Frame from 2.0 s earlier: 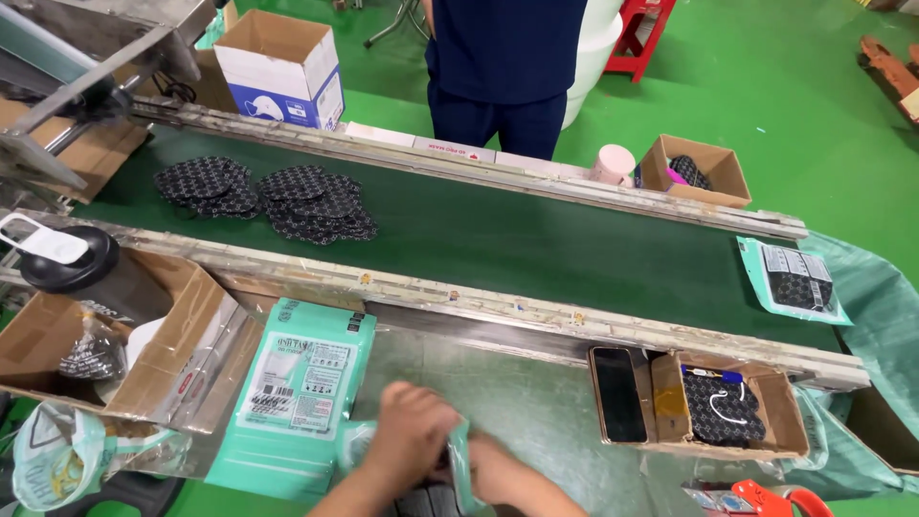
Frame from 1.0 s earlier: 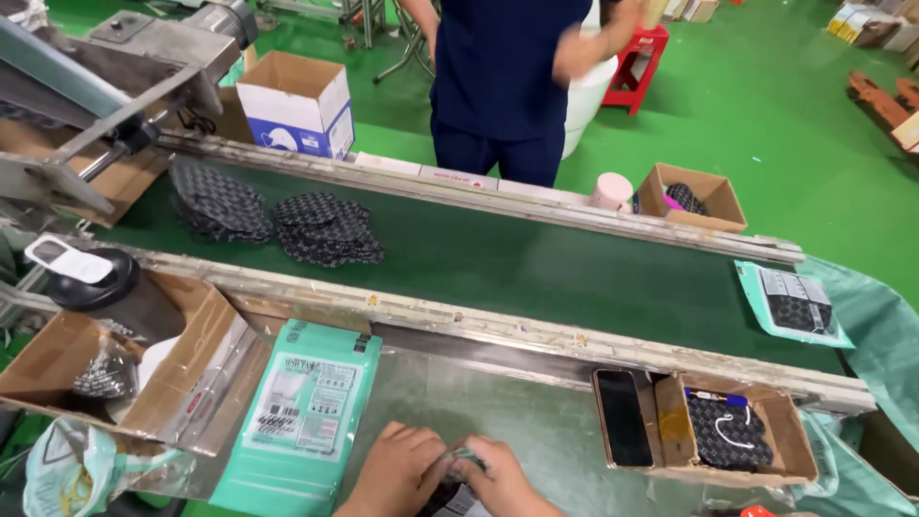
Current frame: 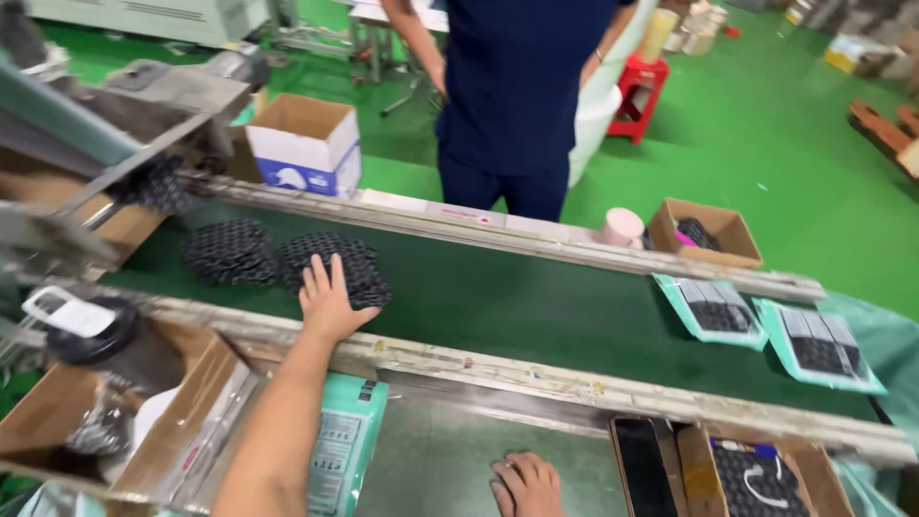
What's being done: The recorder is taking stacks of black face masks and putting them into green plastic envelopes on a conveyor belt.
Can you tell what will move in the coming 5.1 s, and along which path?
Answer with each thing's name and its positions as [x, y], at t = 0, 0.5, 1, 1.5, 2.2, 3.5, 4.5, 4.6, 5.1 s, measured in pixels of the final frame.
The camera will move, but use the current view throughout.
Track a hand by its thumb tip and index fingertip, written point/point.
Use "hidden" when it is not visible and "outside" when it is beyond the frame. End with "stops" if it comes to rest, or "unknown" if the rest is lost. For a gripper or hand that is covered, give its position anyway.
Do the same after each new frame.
stack of black face masks: [337, 270] [410, 340] [463, 451] [459, 493] [466, 500] [434, 499] outside outside outside
green plastic envelope: [339, 448] [339, 448] [339, 448] [339, 448] [296, 471] outside outside outside outside
left hand: [376, 309]/[335, 255] [395, 375]/[412, 355] [442, 512]/[428, 420] outside/[443, 441] [313, 422]/[302, 399] [411, 467]/[411, 452] [423, 486]/[411, 486] [437, 514]/[424, 507] outside/[423, 508]
right hand: [497, 486]/[501, 470] [492, 475]/[512, 431] [456, 515]/[449, 460] [474, 495]/[474, 461] [466, 514]/[457, 482] outside outside/[458, 516] outside/[462, 492] outside

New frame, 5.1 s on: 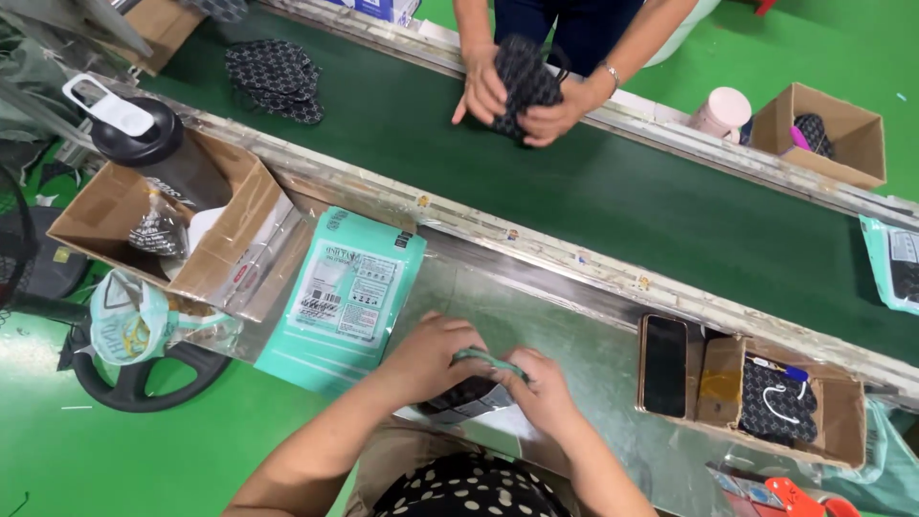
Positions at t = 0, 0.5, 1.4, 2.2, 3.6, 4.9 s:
stack of black face masks: [459, 393] [447, 379] [474, 381] [842, 288] stops
green plastic envelope: [464, 385] [460, 372] [481, 374] [829, 273] stops
stack of black face masks: [273, 79] [273, 79] [273, 79] [273, 79] [535, 333] [499, 346]
left hand: [482, 362]/[476, 353] [466, 340]/[451, 333] [486, 344]/[467, 346] [486, 360]/[487, 331] [479, 350]/[516, 337] [388, 275]/[389, 254]
right hand: [497, 375]/[502, 370] [504, 375]/[517, 375] [522, 377]/[529, 376] [601, 334]/[592, 331] [519, 351]/[530, 312] [484, 359]/[500, 321]

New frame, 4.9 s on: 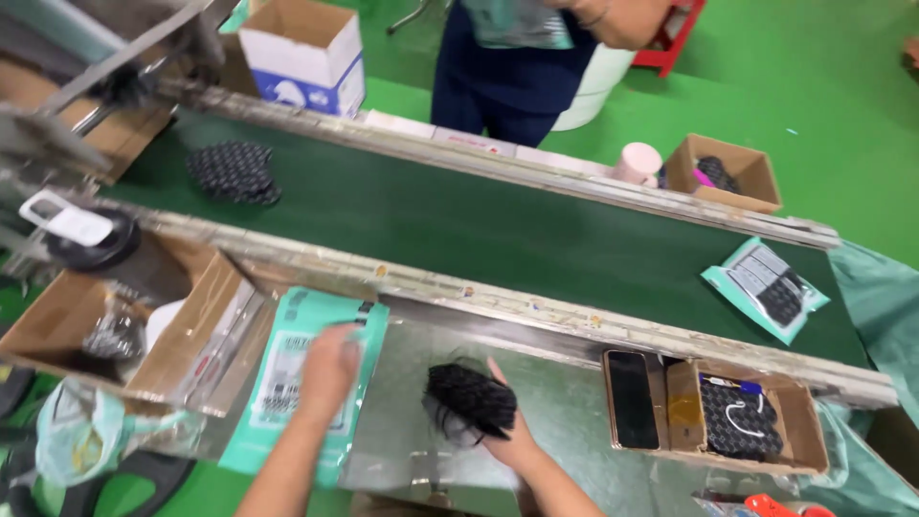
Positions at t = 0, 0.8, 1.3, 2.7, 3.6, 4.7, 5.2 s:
stack of black face masks: [470, 399] [485, 376] [468, 397] [430, 431] [646, 303] [728, 280] [728, 280]
green plastic envelope: [312, 381] [399, 349] [409, 394] [433, 430] [633, 289] [692, 270] [692, 270]
stack of black face masks: [233, 171] [233, 171] [233, 171] [233, 171] [233, 171] [327, 181] [469, 399]
left hand: [355, 347]/[354, 326] [417, 404]/[427, 392] [435, 389]/[431, 375] [454, 418]/[443, 406] [440, 385]/[430, 350] [344, 213]/[345, 193] [446, 441]/[479, 424]
right hand: [461, 417]/[470, 376] [478, 400]/[478, 392] [456, 447]/[455, 425] [459, 422]/[458, 414] [585, 359]/[577, 350] [469, 408]/[469, 401] [489, 411]/[482, 388]

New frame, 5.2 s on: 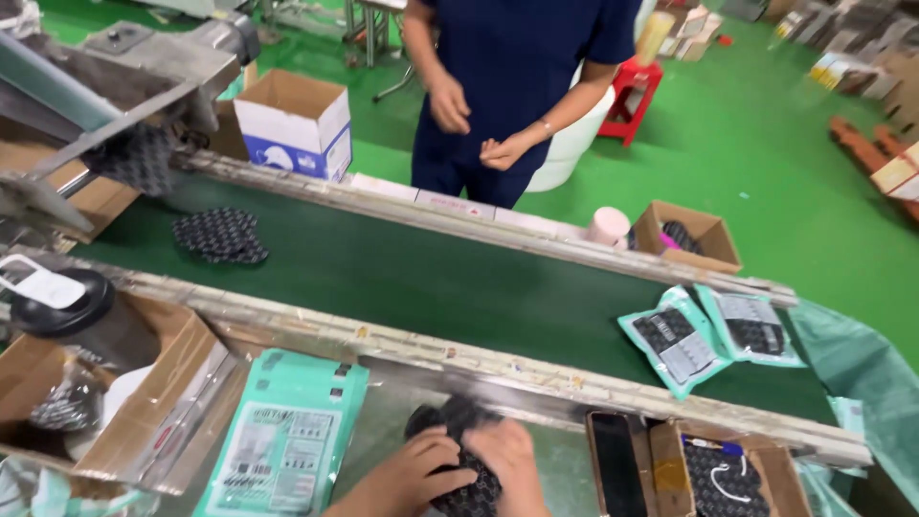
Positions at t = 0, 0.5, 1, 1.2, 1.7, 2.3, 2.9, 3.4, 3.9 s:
stack of black face masks: [459, 452] [471, 460] [442, 498] [465, 472] [464, 467] [458, 468] [419, 476] [431, 509] [418, 503]
green plastic envelope: [284, 442] [284, 442] [284, 442] [283, 434] [313, 434] [411, 443] [435, 455] [448, 477] [438, 469]
left hand: [438, 499]/[471, 479] [443, 491]/[443, 424] [412, 491]/[429, 452] [312, 400]/[310, 389] [346, 439]/[341, 427] [418, 457]/[409, 434] [417, 445]/[415, 443] [437, 480]/[436, 469] [424, 467]/[415, 462]
right hand: [481, 463]/[472, 439] [464, 499]/[487, 422] [447, 499]/[445, 454] [471, 497]/[458, 475] [458, 511]/[451, 479] outside/[440, 500] outside/[443, 493] [449, 491]/[443, 481] [454, 491]/[468, 487]

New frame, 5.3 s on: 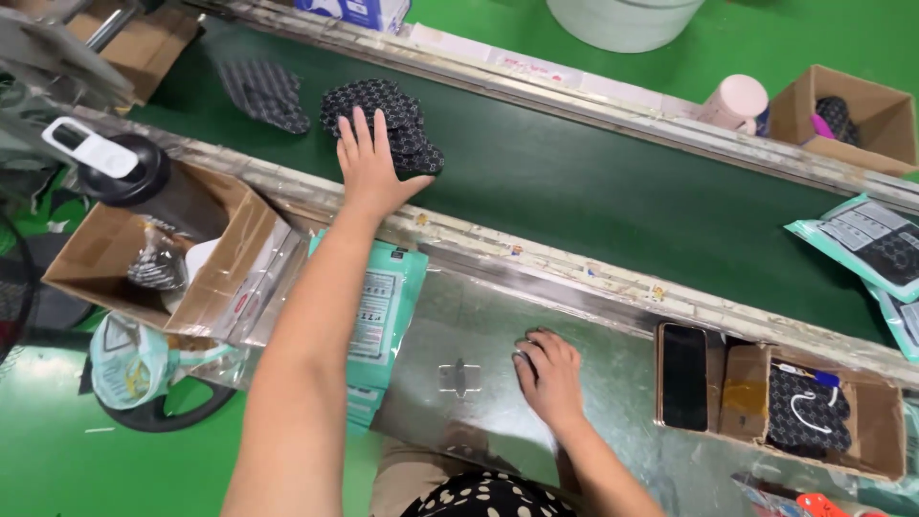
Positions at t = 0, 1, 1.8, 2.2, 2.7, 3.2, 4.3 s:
stack of black face masks: [383, 126] [517, 363] [504, 397] [522, 389] [555, 350] [503, 394] [497, 424]
green plastic envelope: [373, 316] [373, 316] [346, 323] [354, 332] [460, 328] [467, 404] [519, 422]
left hand: [426, 179]/[376, 111] [491, 431]/[489, 333] [364, 276]/[353, 261] [366, 279]/[351, 266] [462, 373]/[489, 360] [485, 367]/[486, 365] [509, 378]/[505, 373]
right hand: [518, 361]/[521, 345] [491, 412]/[552, 345] [510, 400]/[506, 366] [519, 384]/[521, 363] [527, 358]/[533, 341] [489, 426]/[483, 400] [511, 395]/[506, 382]

